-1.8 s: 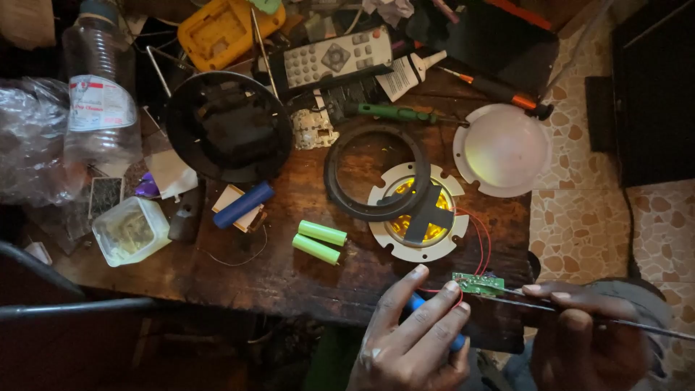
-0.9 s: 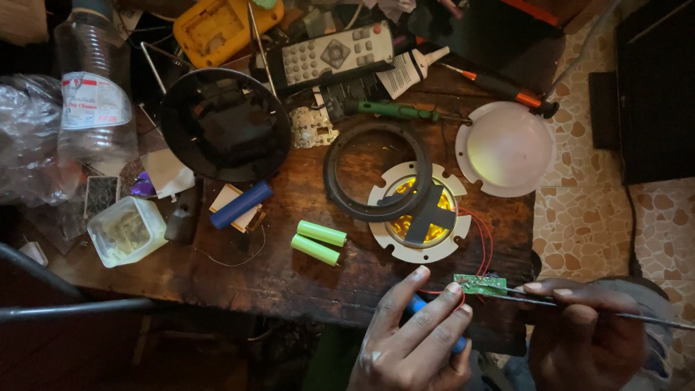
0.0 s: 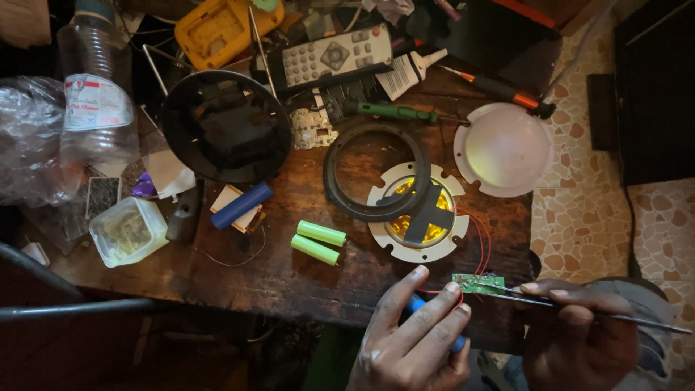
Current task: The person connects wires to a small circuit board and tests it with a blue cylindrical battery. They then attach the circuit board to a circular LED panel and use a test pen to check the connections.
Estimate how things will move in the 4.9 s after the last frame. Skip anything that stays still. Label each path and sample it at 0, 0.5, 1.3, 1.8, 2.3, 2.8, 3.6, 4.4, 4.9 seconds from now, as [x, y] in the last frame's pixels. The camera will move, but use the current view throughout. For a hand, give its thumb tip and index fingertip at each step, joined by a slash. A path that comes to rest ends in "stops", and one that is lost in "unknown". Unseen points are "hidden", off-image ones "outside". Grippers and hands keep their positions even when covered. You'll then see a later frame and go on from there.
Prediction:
long metal tweezers: [581, 308] [578, 304] [573, 297] [587, 315] [588, 317] [589, 311] [588, 311] [594, 319] [590, 323]
right hand: [578, 313]/[567, 299] [579, 308]/[565, 297] [579, 306]/[566, 290] [576, 316]/[568, 301] [568, 323]/[582, 306] [586, 317]/[571, 299] [582, 317]/[572, 299] [582, 329]/[591, 308] [598, 334]/[579, 304]

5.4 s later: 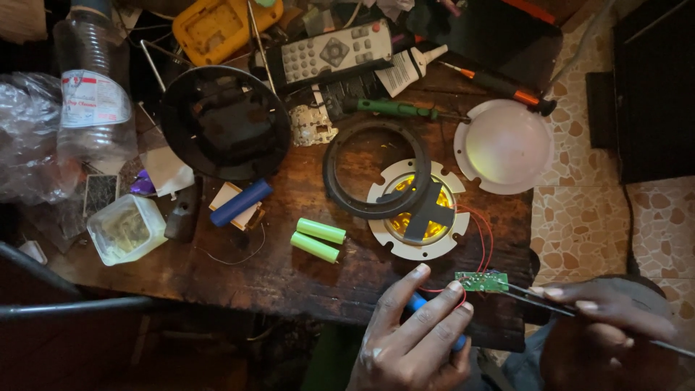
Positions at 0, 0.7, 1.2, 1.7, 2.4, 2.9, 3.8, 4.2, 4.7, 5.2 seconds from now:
bright blue cylindrical battery: [437, 320] [437, 322] [440, 335] [432, 347] [408, 388] [449, 390] outside outside outside outside
small green circuit board with wires: [481, 282] [481, 282] [481, 282] [481, 282] [427, 301] [451, 282] [468, 291] [503, 288] [501, 289] [510, 297]
long metal tweezers: [601, 325] [606, 303] [655, 264] hidden hidden hidden hidden hidden hidden hidden
left hand: [459, 332]/[469, 306] [459, 334]/[473, 308] [467, 345]/[473, 329] [458, 364]/[469, 344] outside/[395, 347] outside/[441, 334] outside/[474, 358] outside/[467, 356] outside/[465, 358] outside/[472, 359]
right hand: [582, 319]/[596, 311] [641, 315]/[621, 299] [626, 264]/[614, 246] [401, 118]/[400, 92] [510, 365]/[532, 326] [486, 341]/[482, 293] [495, 341]/[498, 320] [520, 342]/[518, 317] [520, 338]/[506, 305] [529, 343]/[515, 312]

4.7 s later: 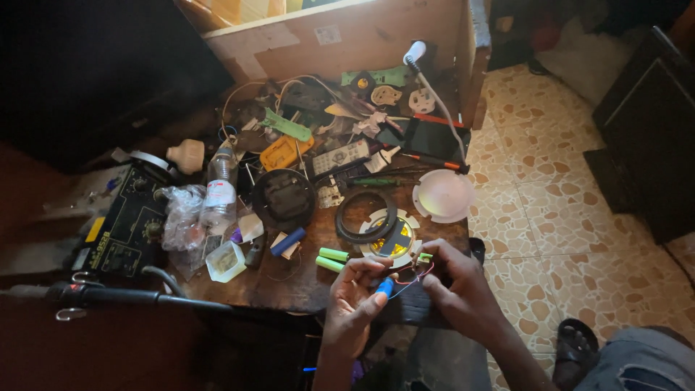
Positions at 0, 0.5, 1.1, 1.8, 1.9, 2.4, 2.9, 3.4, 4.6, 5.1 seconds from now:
bright blue cylindrical battery: [384, 289] [385, 286] [387, 292] [386, 289] [382, 287] [385, 285] [386, 290] [389, 293] [399, 280] [403, 281]
small green circuit board with wires: [424, 260] [423, 259] [423, 257] [420, 260] [419, 258] [419, 246] [419, 262] stops
left hand: [383, 293]/[379, 269] [387, 293]/[383, 269] [394, 297]/[388, 274] [399, 298]/[395, 287] [397, 298]/[394, 285] [398, 295]/[371, 266] [405, 303]/[373, 280] [408, 309]/[377, 287] [409, 300]/[388, 259] [414, 302]/[387, 253]
right hand: [425, 276]/[414, 258] [429, 277]/[412, 255] [428, 277]/[414, 251] [425, 280]/[415, 252] [426, 281]/[417, 252] [422, 264]/[421, 236] [442, 286]/[427, 244] [419, 290]/[421, 278] [402, 263]/[405, 258] [405, 259]/[399, 256]

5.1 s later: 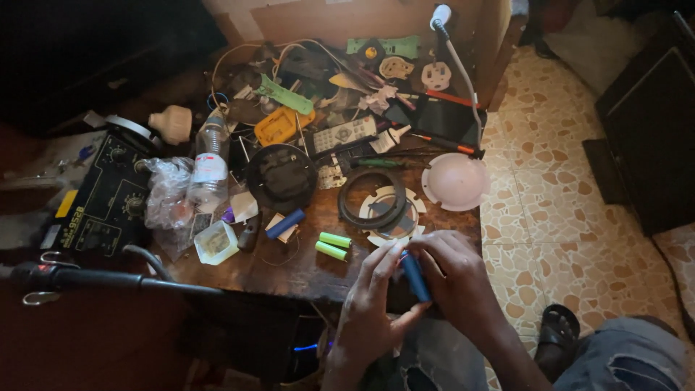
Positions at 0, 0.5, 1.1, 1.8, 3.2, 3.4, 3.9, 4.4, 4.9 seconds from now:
bright blue cylindrical battery: [415, 276] [416, 277] [407, 274] [401, 271] stops
left hand: [425, 298]/[399, 246] [426, 297]/[404, 250] [421, 292]/[393, 257] [413, 289]/[390, 258] [410, 295]/[378, 256] [410, 294]/[380, 256] stops
right hand: [417, 252]/[410, 248] [413, 253]/[417, 250] [457, 276]/[456, 254] [426, 266]/[425, 254] [441, 260]/[435, 251] [439, 260]/[436, 252] [436, 261]/[432, 251] [436, 262]/[433, 253] [438, 266]/[432, 257]

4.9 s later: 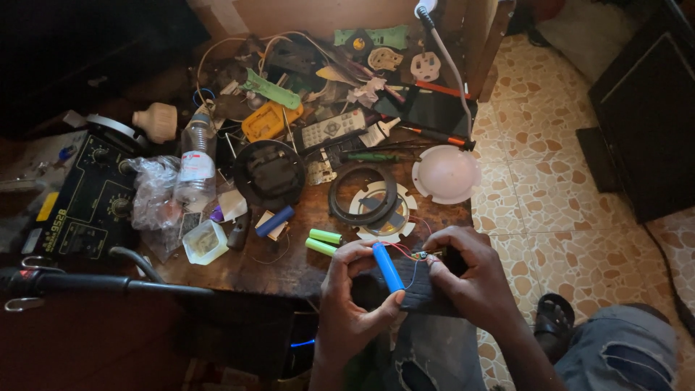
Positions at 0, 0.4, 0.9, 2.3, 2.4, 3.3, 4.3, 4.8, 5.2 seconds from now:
bright blue cylindrical battery: [388, 268] [389, 270] [390, 271] [400, 276] [401, 277] [405, 281] [401, 286] stops
left hand: [404, 291]/[375, 251] [405, 294]/[375, 253] [405, 292]/[374, 249] [416, 303]/[389, 247] [416, 305]/[389, 249] [417, 314]/[380, 245] [412, 318]/[377, 249] stops
right hand: [431, 262]/[425, 252] [433, 263]/[427, 253] [430, 260]/[424, 251] [402, 256]/[396, 252] [406, 256]/[396, 251] [409, 261]/[408, 243] [406, 261]/[407, 257] stops

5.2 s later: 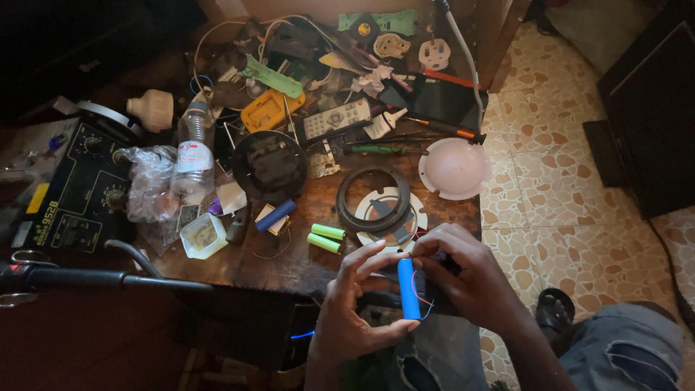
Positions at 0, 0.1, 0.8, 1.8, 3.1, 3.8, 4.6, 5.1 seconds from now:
bright blue cylindrical battery: [408, 289] [408, 288] [395, 274] [396, 275] [399, 278] [395, 276] [397, 281] [400, 281]
left hand: [419, 327]/[385, 245] [419, 327]/[385, 246] [408, 308]/[376, 250] [408, 312]/[382, 261] [411, 312]/[369, 282] [406, 305]/[364, 284] [408, 311]/[366, 292] [411, 308]/[374, 288]
right hand: [415, 258]/[414, 257] [414, 260]/[414, 257] [420, 307]/[415, 294] [413, 307]/[421, 307] [420, 309]/[423, 308] [459, 286]/[455, 263] [431, 280]/[427, 264] [435, 279]/[432, 268]

